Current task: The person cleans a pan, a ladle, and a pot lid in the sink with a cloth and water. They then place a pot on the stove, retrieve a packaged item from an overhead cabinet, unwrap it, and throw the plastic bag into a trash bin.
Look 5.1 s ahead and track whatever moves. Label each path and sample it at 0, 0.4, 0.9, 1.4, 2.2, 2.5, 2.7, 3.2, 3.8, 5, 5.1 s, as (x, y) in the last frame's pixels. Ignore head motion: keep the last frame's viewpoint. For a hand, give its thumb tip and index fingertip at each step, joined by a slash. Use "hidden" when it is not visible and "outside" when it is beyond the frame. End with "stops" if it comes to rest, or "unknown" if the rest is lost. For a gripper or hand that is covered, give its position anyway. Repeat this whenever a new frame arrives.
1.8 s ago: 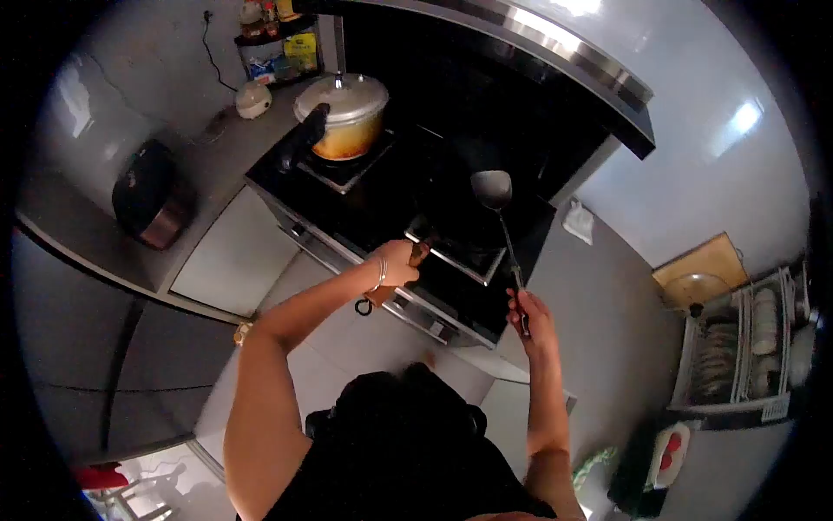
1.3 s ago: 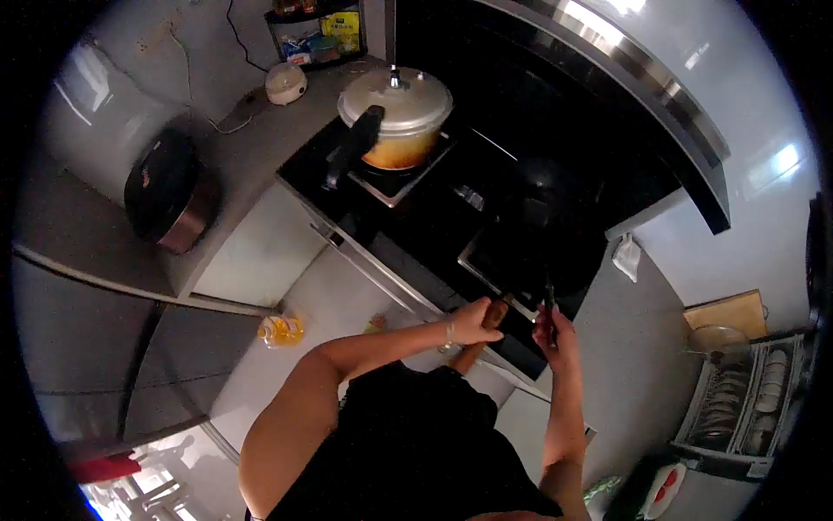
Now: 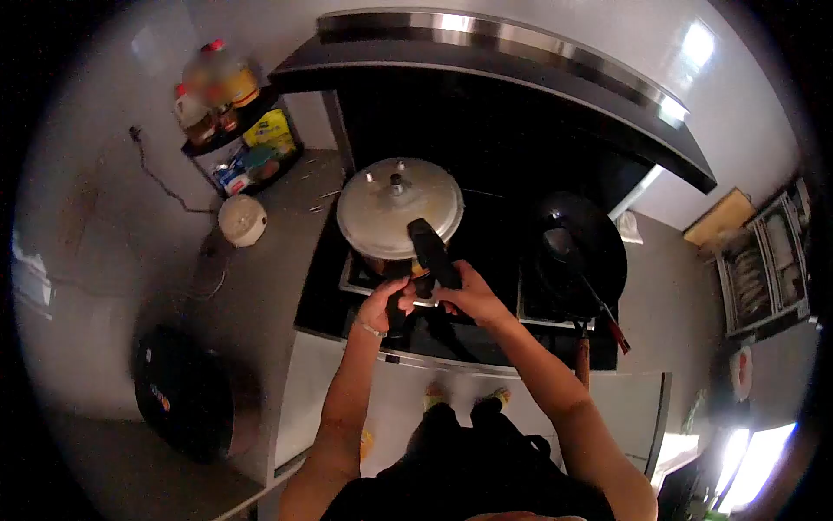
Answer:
stained pressure cooker pot: (398, 250) (414, 260) (543, 291) (709, 367) (700, 323) (705, 317) (710, 303) (702, 292) stops
silver pressure cooker lid: (400, 207) (425, 214) (664, 281) (756, 442) (702, 436) (703, 429) stops
small pressure valve weight: (397, 182) (422, 182) (701, 246) hidden (712, 436) stops
metal ladle: hidden hidden hidden hidden hidden hidden hidden hidden (804, 230) (810, 246) (811, 253)
left hand: (404, 278)/(408, 281) (422, 300)/(415, 307) (553, 380)/(547, 368) (675, 458)/(671, 452) (685, 360)/(682, 351) (698, 358)/(694, 349) (708, 349)/(703, 347) (694, 336)/(689, 334) stops
right hand: (438, 296)/(442, 277) (466, 300)/(471, 284) (668, 415)/(664, 396) unknown

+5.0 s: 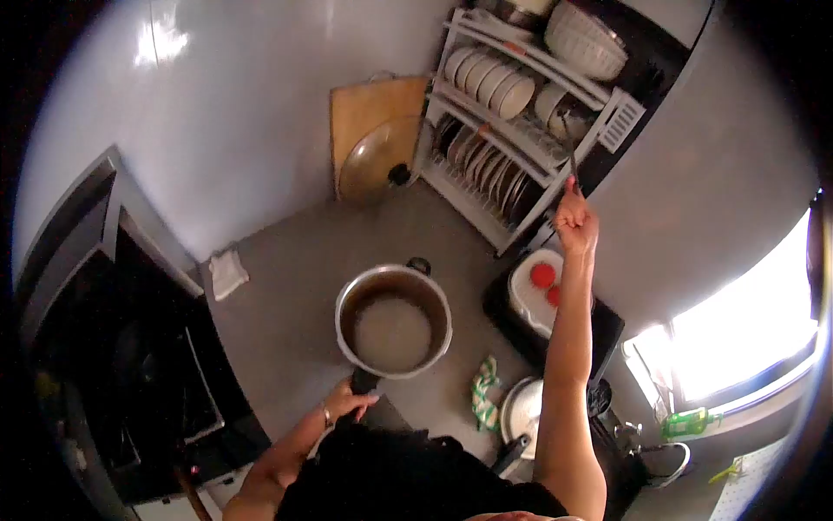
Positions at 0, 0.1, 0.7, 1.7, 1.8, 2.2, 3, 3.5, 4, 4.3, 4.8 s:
stained pressure cooker pot: (393, 322) (393, 323) (386, 322) (390, 320) (392, 323) (415, 354) outside hidden hidden hidden hidden
silver pressure cooker lid: (523, 417) (523, 417) (523, 417) (523, 417) (523, 417) (536, 416) (527, 427) outside (193, 513) (138, 463) (88, 445)
small pressure valve weight: (546, 415) (546, 415) (546, 415) (546, 415) (546, 415) (549, 413) (548, 430) (432, 501) outside (117, 463) (71, 437)
metal ladle: (569, 141) (571, 157) (563, 127) hidden hidden hidden hidden hidden hidden hidden hidden
left hand: (377, 399)/(370, 396) (377, 399)/(370, 395) (376, 399)/(369, 397) (371, 392)/(376, 388) (374, 388)/(379, 386) (392, 411)/(384, 407) outside unknown
right hand: (579, 193)/(573, 180) (584, 215)/(576, 202) (578, 148)/(575, 131) (562, 401)/(557, 396) (544, 444)/(548, 441) (494, 459)/(507, 458) (510, 510)/(516, 498) outside outside outside unknown

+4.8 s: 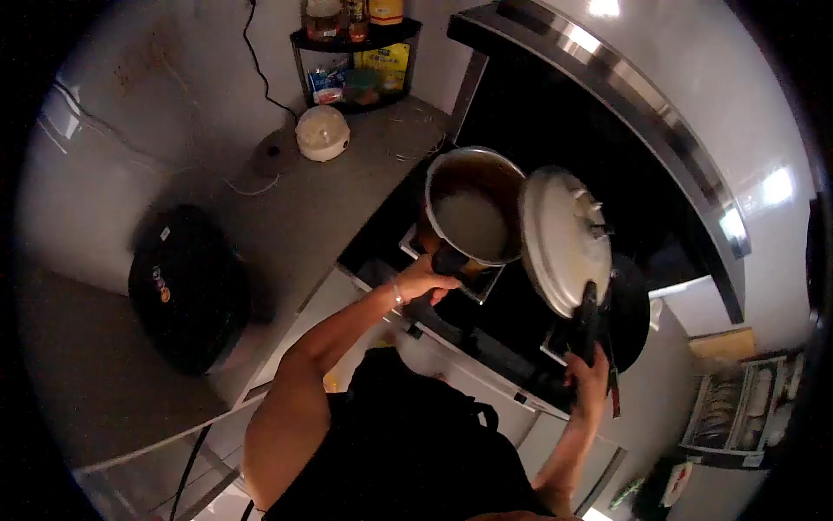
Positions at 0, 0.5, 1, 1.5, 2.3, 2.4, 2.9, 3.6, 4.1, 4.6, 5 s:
stained pressure cooker pot: (474, 208) (445, 209) (440, 213) (447, 223) (461, 233) (459, 231) (493, 195) (479, 204) stops
silver pressure cooker lid: (566, 241) (493, 200) (487, 196) (486, 192) (495, 194) (496, 191) (579, 202) (634, 504) outside stops
small pressure valve weight: (600, 232) (516, 184) (506, 180) (506, 174) (512, 174) (513, 169) (610, 191) (654, 501) outside outside (638, 482)
left hand: (457, 284)/(450, 284) (465, 264)/(465, 248) (465, 258)/(466, 255) (447, 223)/(473, 253) (470, 270)/(465, 267) (467, 270)/(461, 266) (464, 265)/(455, 266) (568, 514)/(574, 501) outside outside outside
right hand: (571, 355)/(582, 338) (510, 289)/(520, 280) (487, 279)/(498, 277) (437, 285)/(463, 272) (492, 285)/(501, 281) (493, 280)/(502, 277) (566, 306)/(572, 306) outside outside outside (636, 487)/(638, 484)

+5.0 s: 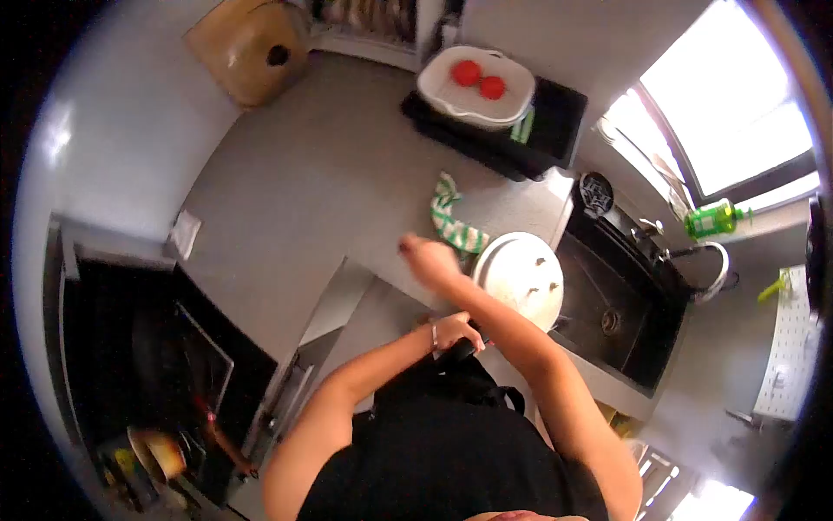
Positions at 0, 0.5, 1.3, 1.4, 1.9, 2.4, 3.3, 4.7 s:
silver pressure cooker lid: (519, 281) (526, 276) (645, 315) (650, 316) (652, 318) (633, 299) (512, 242) (502, 249)
left hand: (478, 348)/(484, 337) (484, 335)/(483, 314) (616, 348)/(613, 327) (622, 347)/(620, 327) (624, 346)/(625, 327) (598, 339)/(599, 314) (501, 292)/(493, 279) outside
right hand: (412, 253)/(410, 244) (476, 242)/(472, 225) (662, 268)/(659, 261) (661, 272)/(658, 267) (660, 277)/(661, 270) (669, 269)/(672, 265) (609, 303)/(608, 299) outside

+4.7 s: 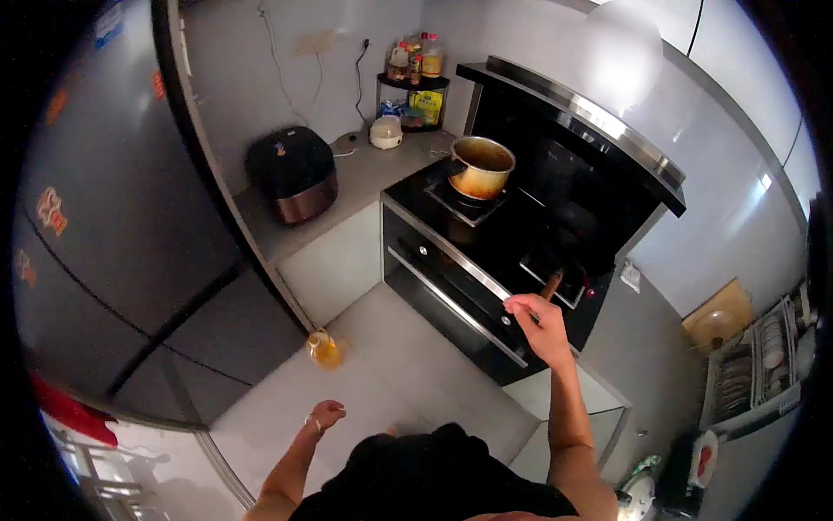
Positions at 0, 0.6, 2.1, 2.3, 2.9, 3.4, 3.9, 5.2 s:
stained pressure cooker pot: (480, 168) (480, 168) (629, 265) (659, 327) (674, 361) (684, 374) stops
left hand: (348, 411)/(344, 406) (430, 185)/(424, 172) (575, 256)/(576, 248) (619, 317)/(620, 310) (651, 368)/(649, 364) (663, 389)/(660, 385) (588, 412)/(593, 402) (389, 220)/(392, 215)
right hand: (520, 308)/(517, 304) (628, 302)/(624, 300) (578, 484)/(575, 480) (574, 497)/(572, 496) (605, 490)/(603, 488) (628, 474)/(626, 472) (634, 444)/(631, 443) outside

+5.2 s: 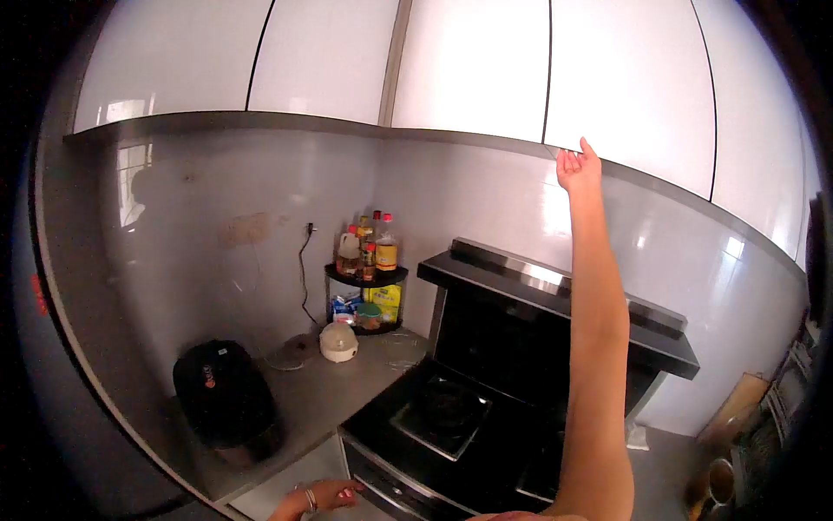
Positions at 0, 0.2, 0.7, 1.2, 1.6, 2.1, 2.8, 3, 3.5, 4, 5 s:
white cabinet door: (631, 85) (631, 85) (638, 91) (575, 29) (505, 16) (502, 25) (512, 40) (517, 45) (500, 50) (493, 58) (493, 65)
red plastic bag: hidden hidden hidden hidden (579, 133) (579, 133) (579, 133) (579, 133) (564, 119) (585, 125) (584, 119)
left hand: (358, 504)/(360, 490) (374, 456)/(382, 445) (393, 403)/(403, 399) (450, 240)/(453, 183) (485, 34)/(450, 7) (467, 60)/(471, 44) (482, 56)/(480, 41) (487, 56)/(485, 42) (474, 60)/(476, 47) (464, 62)/(467, 50) (466, 58)/(469, 44)
right hand: (582, 137)/(574, 150) (583, 138)/(575, 148) (682, 168)/(672, 177) (567, 102)/(586, 115) (488, 99)/(502, 92) (586, 176)/(593, 172) (710, 176)/(726, 158) (669, 153)/(671, 147) (561, 130)/(573, 130) (600, 118)/(594, 115) (596, 124)/(592, 104)

